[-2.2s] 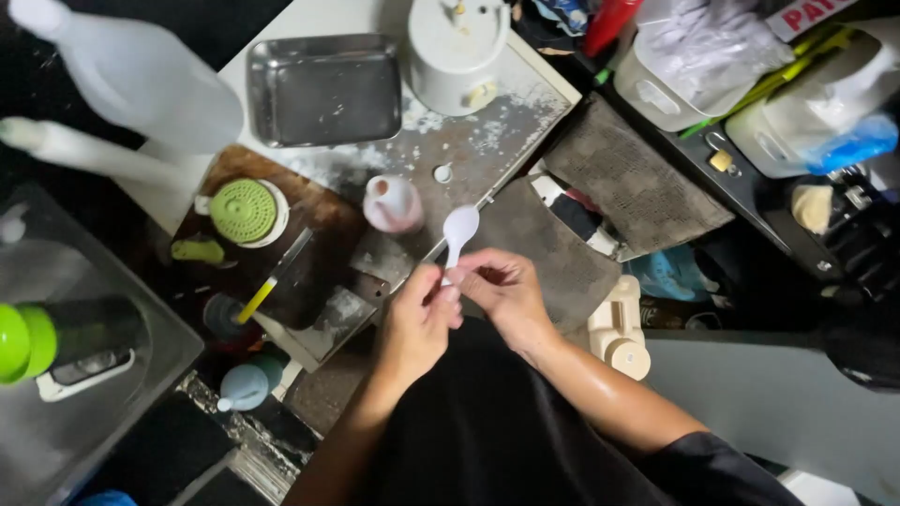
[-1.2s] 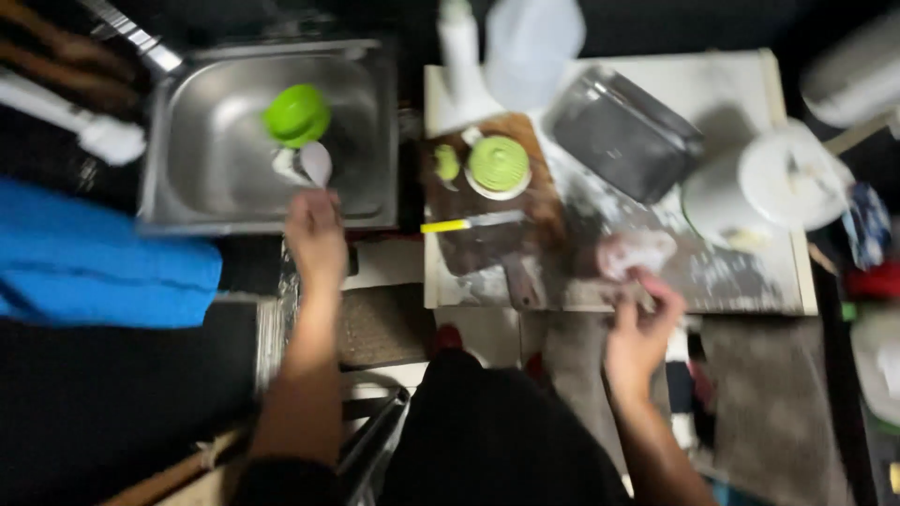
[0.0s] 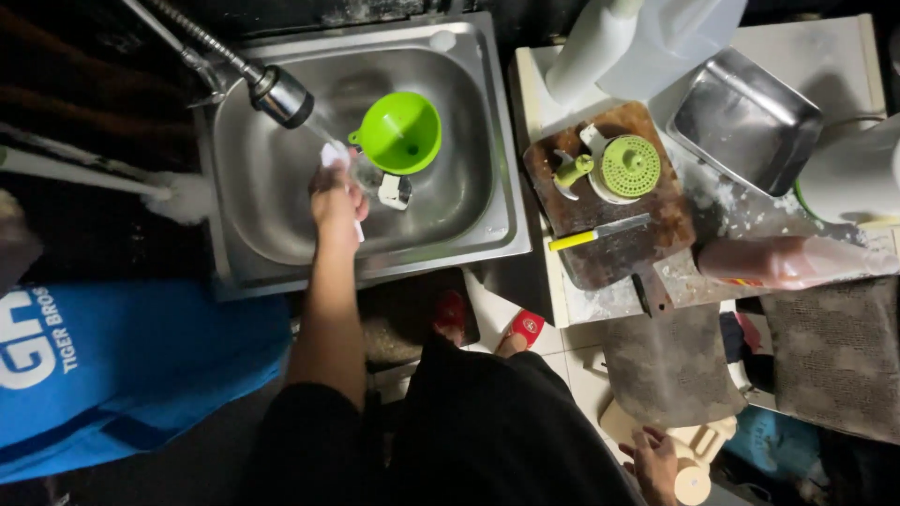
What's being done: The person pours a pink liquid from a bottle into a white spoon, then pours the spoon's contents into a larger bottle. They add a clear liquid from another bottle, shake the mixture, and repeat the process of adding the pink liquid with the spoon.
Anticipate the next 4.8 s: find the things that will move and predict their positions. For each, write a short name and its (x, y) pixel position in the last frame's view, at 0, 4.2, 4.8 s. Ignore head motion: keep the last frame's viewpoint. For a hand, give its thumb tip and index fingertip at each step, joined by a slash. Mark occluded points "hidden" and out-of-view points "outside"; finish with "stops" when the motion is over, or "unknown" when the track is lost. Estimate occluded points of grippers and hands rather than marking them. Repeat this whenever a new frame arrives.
white plastic spoon: (340, 171) hidden (727, 246)
small handled bottle of pink liquid: (780, 261) outside outside
left hand: (338, 162)/(354, 151) (437, 165)/(424, 175) (683, 255)/(698, 240)
right hand: (639, 428)/(645, 429) outside outside

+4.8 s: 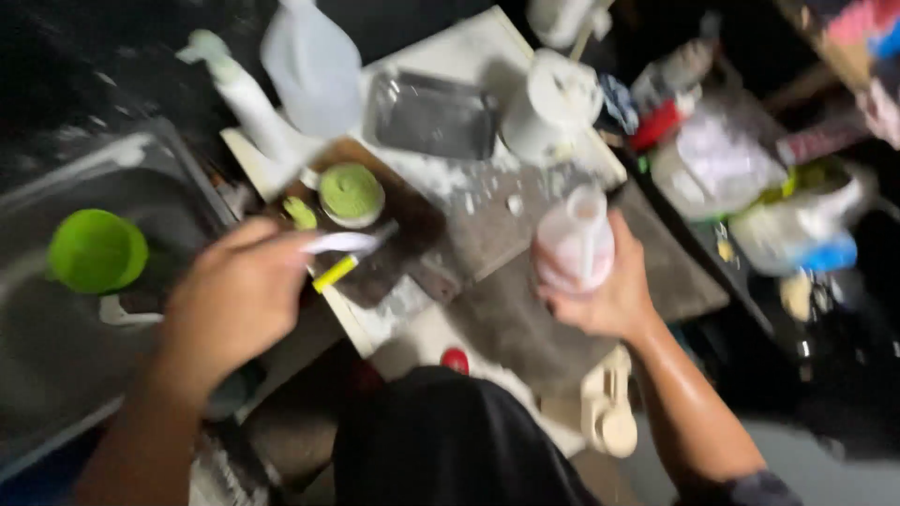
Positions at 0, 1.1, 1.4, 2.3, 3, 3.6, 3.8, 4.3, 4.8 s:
white plastic spoon: (335, 243) (454, 269) (453, 268) (452, 265) (455, 257) (444, 250) stops
small handled bottle of pink liquid: (574, 246) (581, 304) (582, 304) (582, 300) (582, 295) (555, 296) (561, 292) stops
left hand: (289, 267)/(313, 248) (426, 272)/(405, 269) (428, 270)/(409, 269) (428, 269)/(408, 266) (435, 259)/(416, 263) (420, 253)/(404, 250) (424, 250)/(406, 254) (431, 250)/(415, 253) (430, 250)/(415, 249)
right hand: (542, 299)/(576, 237) (593, 353)/(602, 270) (594, 356)/(606, 269) (597, 357)/(609, 264) (606, 353)/(606, 260) (564, 342)/(573, 266) (576, 343)/(583, 263) (587, 341)/(587, 255) (584, 343)/(593, 259)

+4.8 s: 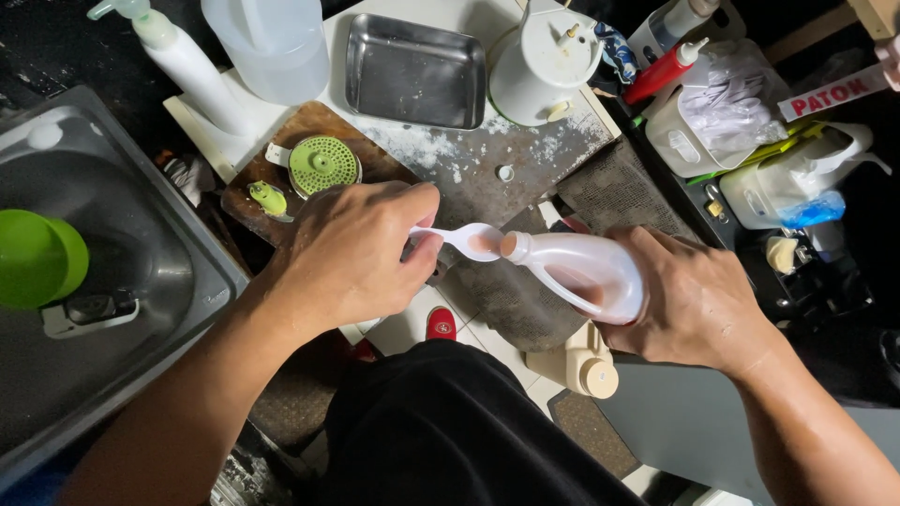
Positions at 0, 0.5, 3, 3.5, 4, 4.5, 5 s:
white plastic spoon: (457, 239) (458, 238) hidden (312, 373) (247, 387) (238, 383) (219, 382)
small handled bottle of pink liquid: (582, 274) (584, 275) (505, 198) (503, 198) stops
right hand: (600, 328)/(611, 237) (601, 326)/(610, 237) (491, 207)/(552, 163) (496, 193)/(523, 174) (494, 192)/(527, 175) stops

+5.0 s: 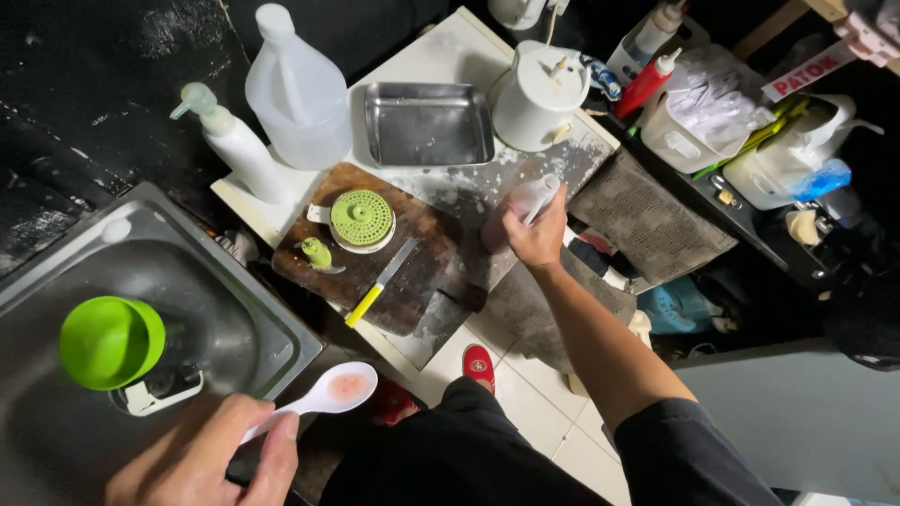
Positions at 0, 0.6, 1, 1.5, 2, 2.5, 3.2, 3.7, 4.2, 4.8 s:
white plastic spoon: (315, 399) (306, 397) (305, 397) (305, 403) (307, 405) (305, 404) (304, 408) (305, 406) (310, 399) (376, 321)
left hand: (268, 400)/(276, 436) (268, 401)/(266, 423) (269, 410)/(267, 426) (268, 421)/(268, 434) (270, 424)/(268, 440) (270, 424)/(267, 441) (270, 430)/(265, 445) (272, 424)/(267, 442) (279, 416)/(274, 431) (356, 339)/(344, 347)

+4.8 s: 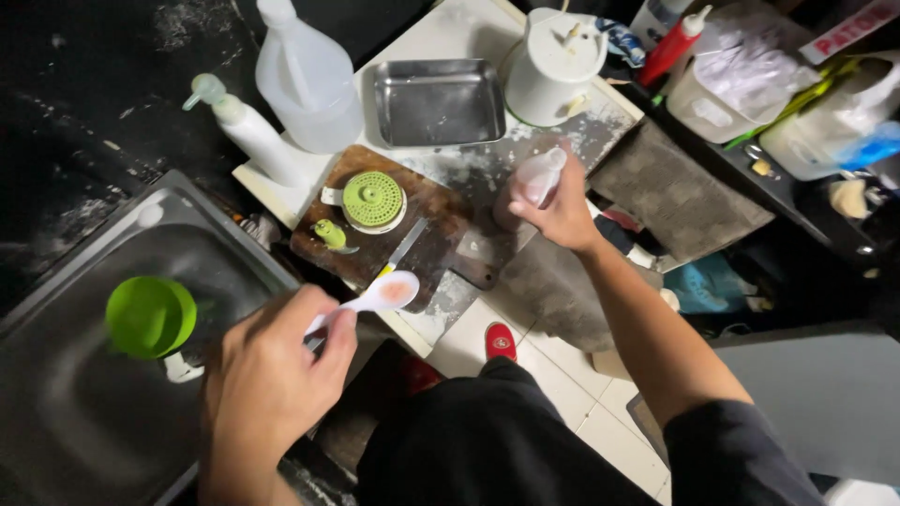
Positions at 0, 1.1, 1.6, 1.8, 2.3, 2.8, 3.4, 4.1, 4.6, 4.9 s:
white plastic spoon: (368, 301) (391, 248) (423, 236) (429, 237) stops
clear plastic bag of beige granules: (848, 197) (848, 197) (848, 197) (848, 197) (848, 197) (848, 197) (848, 197) (853, 188) outside (777, 233)
left hand: (343, 318)/(332, 326) (382, 262)/(374, 259) (417, 249)/(413, 249) (424, 249)/(420, 250) (425, 254)/(420, 249) (463, 338)/(459, 334) (582, 299)/(582, 293) (598, 313)/(591, 307) (750, 271)/(739, 234) (808, 260)/(750, 206)
right hand: (512, 203)/(544, 168) (590, 406)/(585, 410) (601, 440)/(599, 444) (601, 441)/(598, 444) (595, 447)/(590, 450) (604, 408)/(574, 422) (779, 267)/(777, 279) (898, 192)/(897, 185) outside (866, 196)/(863, 199)

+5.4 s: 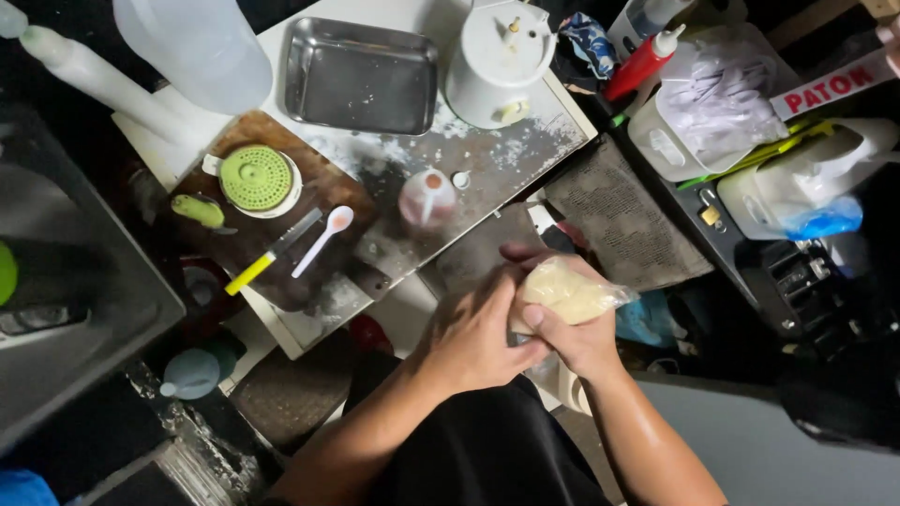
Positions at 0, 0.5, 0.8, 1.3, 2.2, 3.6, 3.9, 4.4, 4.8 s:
small handled bottle of pink liquid: (427, 201) (424, 202) (423, 206) (409, 202) (391, 203) stops
clear plastic bag of beige granules: (565, 295) (531, 251) (511, 228) (498, 203) (469, 186) (455, 177) (448, 176) (456, 176) (456, 176)
left hand: (545, 339)/(527, 277) (433, 215)/(426, 205) (425, 206)/(424, 210) (399, 221)/(402, 223) (390, 245)/(391, 252) (371, 243)/(373, 252) stops
right hand: (514, 309)/(522, 261) (464, 267)/(493, 214) (456, 249)/(469, 202) (461, 224)/(462, 185) (450, 213)/(441, 182) (442, 215)/(436, 177) (433, 212)/(424, 175) (443, 211)/(440, 178) (439, 209)/(439, 168)

